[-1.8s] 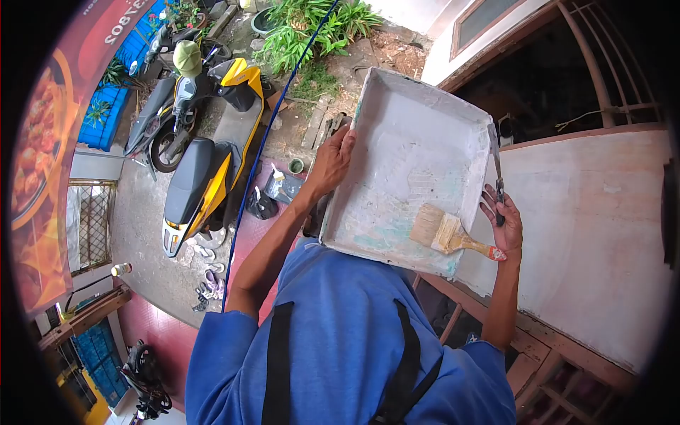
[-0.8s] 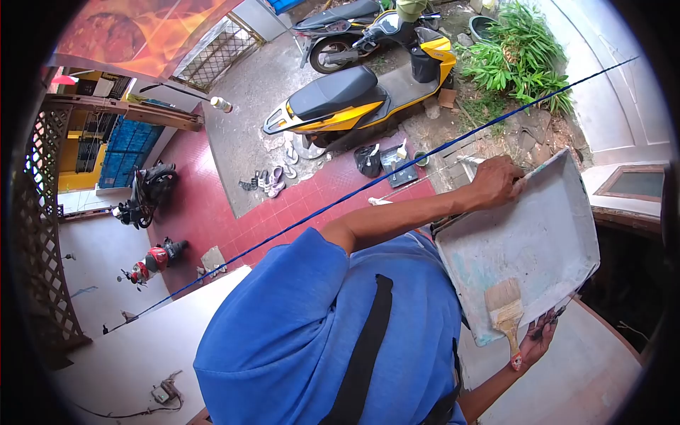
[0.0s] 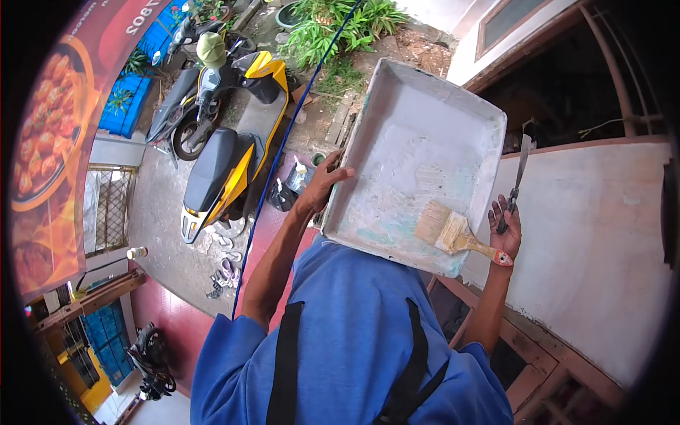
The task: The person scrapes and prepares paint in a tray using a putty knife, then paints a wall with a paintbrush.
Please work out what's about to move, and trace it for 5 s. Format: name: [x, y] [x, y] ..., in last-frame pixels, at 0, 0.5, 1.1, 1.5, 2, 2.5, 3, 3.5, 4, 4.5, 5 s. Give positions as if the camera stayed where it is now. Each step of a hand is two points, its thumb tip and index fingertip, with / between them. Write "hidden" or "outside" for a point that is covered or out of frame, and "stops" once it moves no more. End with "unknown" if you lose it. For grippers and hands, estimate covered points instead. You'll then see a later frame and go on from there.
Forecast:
metal putty knife with dark handle: [517, 183] [499, 194] [496, 193] [515, 210] [567, 223] [532, 178] [517, 169] [460, 182] [436, 152] [429, 157] [413, 167]
wooden paintbrush with red-tipped handle: [458, 234] [458, 234] [458, 234] [458, 234] [458, 234] [458, 234] [458, 234] [458, 234] [458, 234] [461, 240] [502, 212]
left hand: [352, 173]/[349, 153] [345, 194]/[348, 167] [342, 201]/[343, 172] [338, 199]/[334, 174] [338, 199]/[331, 163] [344, 175]/[348, 156] [330, 166]/[331, 147] [448, 213]/[447, 221] [428, 176]/[430, 177] [413, 178]/[417, 185] [394, 185]/[394, 196]
right hand: [508, 213]/[509, 196] [485, 212]/[490, 206] [471, 222]/[476, 218] [501, 225]/[499, 223] [555, 246]/[551, 244] [529, 214]/[524, 212] [518, 211]/[510, 208] [450, 229]/[447, 212] [476, 264]/[479, 263] [478, 248]/[484, 241] [514, 221]/[519, 209]

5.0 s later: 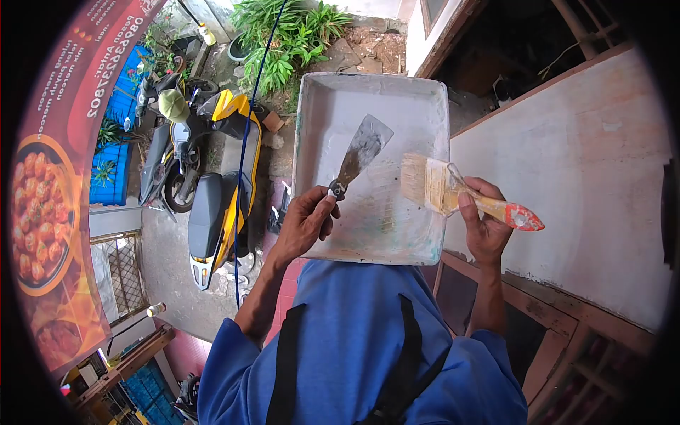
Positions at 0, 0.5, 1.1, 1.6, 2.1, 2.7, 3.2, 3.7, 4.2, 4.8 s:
metal putty knife with dark handle: [347, 173] [329, 193] [330, 183] [334, 188] [259, 165] [285, 171] [280, 172] stops
wooden paintbrush with red-tipped handle: [450, 189] [426, 138] [455, 158] [435, 144] [539, 155] [633, 100] [593, 91] hidden hidden hidden
left hand: [332, 197]/[339, 205] [311, 216]/[317, 232] [321, 214]/[313, 196] [319, 221]/[311, 202] [289, 192]/[282, 191] [295, 200]/[293, 194] [296, 200]/[294, 191] [297, 199]/[294, 189] [297, 200]/[294, 192] [297, 200]/[284, 189]
right hand: [462, 196]/[466, 181] [431, 140]/[432, 126] [473, 165]/[474, 149] [440, 145]/[440, 134] [555, 157]/[553, 150] [634, 91]/[636, 96] [587, 77]/[579, 66] unknown

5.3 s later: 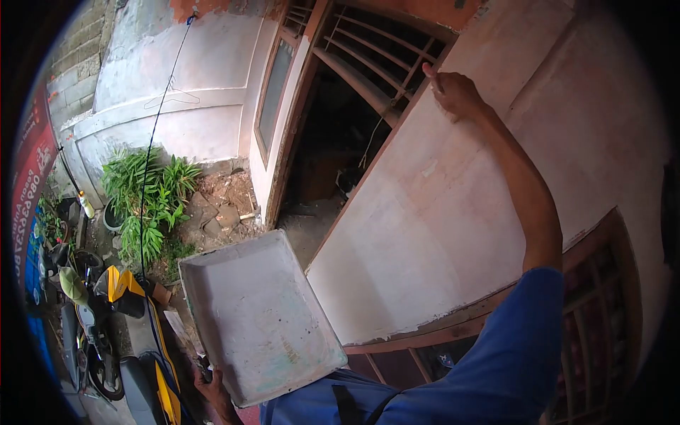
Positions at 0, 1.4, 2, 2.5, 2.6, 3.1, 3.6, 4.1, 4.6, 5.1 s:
grey rectangular paint tray: [261, 317] [262, 320] [248, 331] [245, 333] [246, 333] [246, 329] [262, 321] stops
wooden paintbrush with red-tipped handle: [441, 93] [445, 160] [243, 272] [237, 271] [236, 272] [276, 260] [291, 290] [448, 188] [482, 123] [470, 110]
right hand: [437, 84]/[435, 80] [437, 160]/[438, 159] [246, 272]/[243, 261] [235, 273]/[235, 264] [235, 272]/[235, 264] [285, 243]/[279, 242] [310, 277]/[299, 275] [459, 186]/[459, 179] [482, 128]/[483, 119] [465, 116]/[459, 107]

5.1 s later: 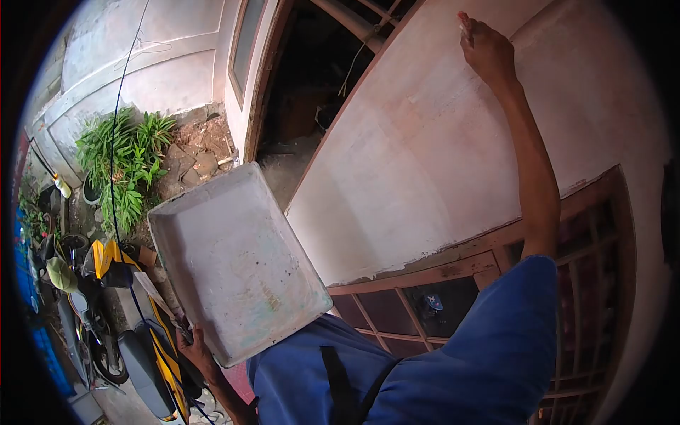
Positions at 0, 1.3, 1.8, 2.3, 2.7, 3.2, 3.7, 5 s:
wooden paintbrush with red-tipped handle: [467, 32] [552, 24] [537, 47] [552, 39] [543, 31] [442, 52] [402, 72] [397, 1]
right hand: [461, 37]/[455, 27] [547, 17]/[553, 27] [539, 40]/[543, 43] [543, 36]/[547, 38] [537, 24]/[543, 26] [440, 47]/[448, 52] [397, 67]/[393, 64] outside

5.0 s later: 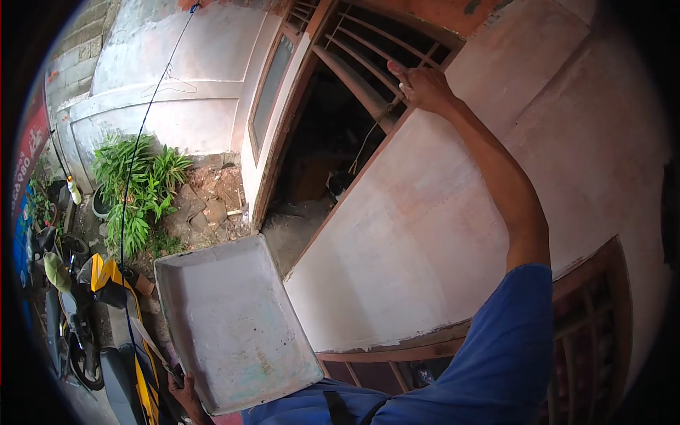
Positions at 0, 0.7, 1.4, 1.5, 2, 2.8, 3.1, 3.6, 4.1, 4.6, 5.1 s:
wooden paintbrush with red-tipped handle: [409, 85] [481, 45] [519, 55] [570, 47] [404, 220] [370, 262] [296, 298] [218, 273] [224, 271] [294, 293] [454, 227]
right hand: [407, 71]/[415, 73] [475, 33]/[484, 31] [514, 46]/[520, 45] [554, 23]/[554, 19] [399, 228]/[396, 225] [370, 262]/[371, 259] [301, 295]/[301, 285] [216, 275]/[219, 265] [223, 269]/[226, 260] [313, 284]/[308, 280] [457, 224]/[460, 217]

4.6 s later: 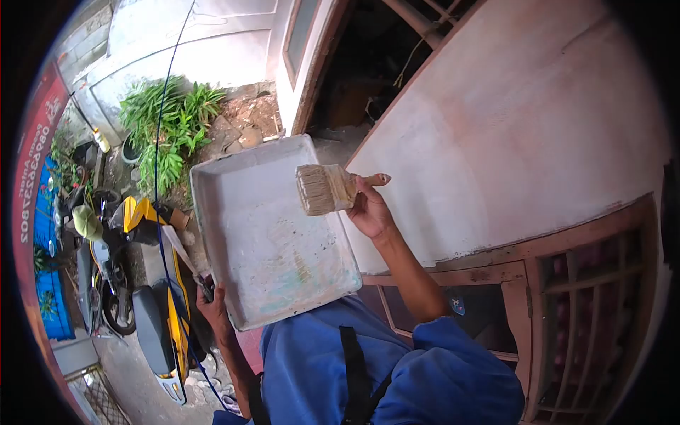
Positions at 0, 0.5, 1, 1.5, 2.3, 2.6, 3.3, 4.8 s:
wooden paintbrush with red-tipped handle: [340, 187] [506, 132] [513, 109] [530, 87] [420, 136] [517, 70] [520, 110] [259, 169]
right hand: [361, 177]/[356, 174] [509, 129]/[511, 124] [504, 112]/[504, 108] [519, 92]/[521, 88] [415, 133]/[415, 130] [512, 62]/[517, 74] [518, 96]/[522, 105] [257, 174]/[262, 163]

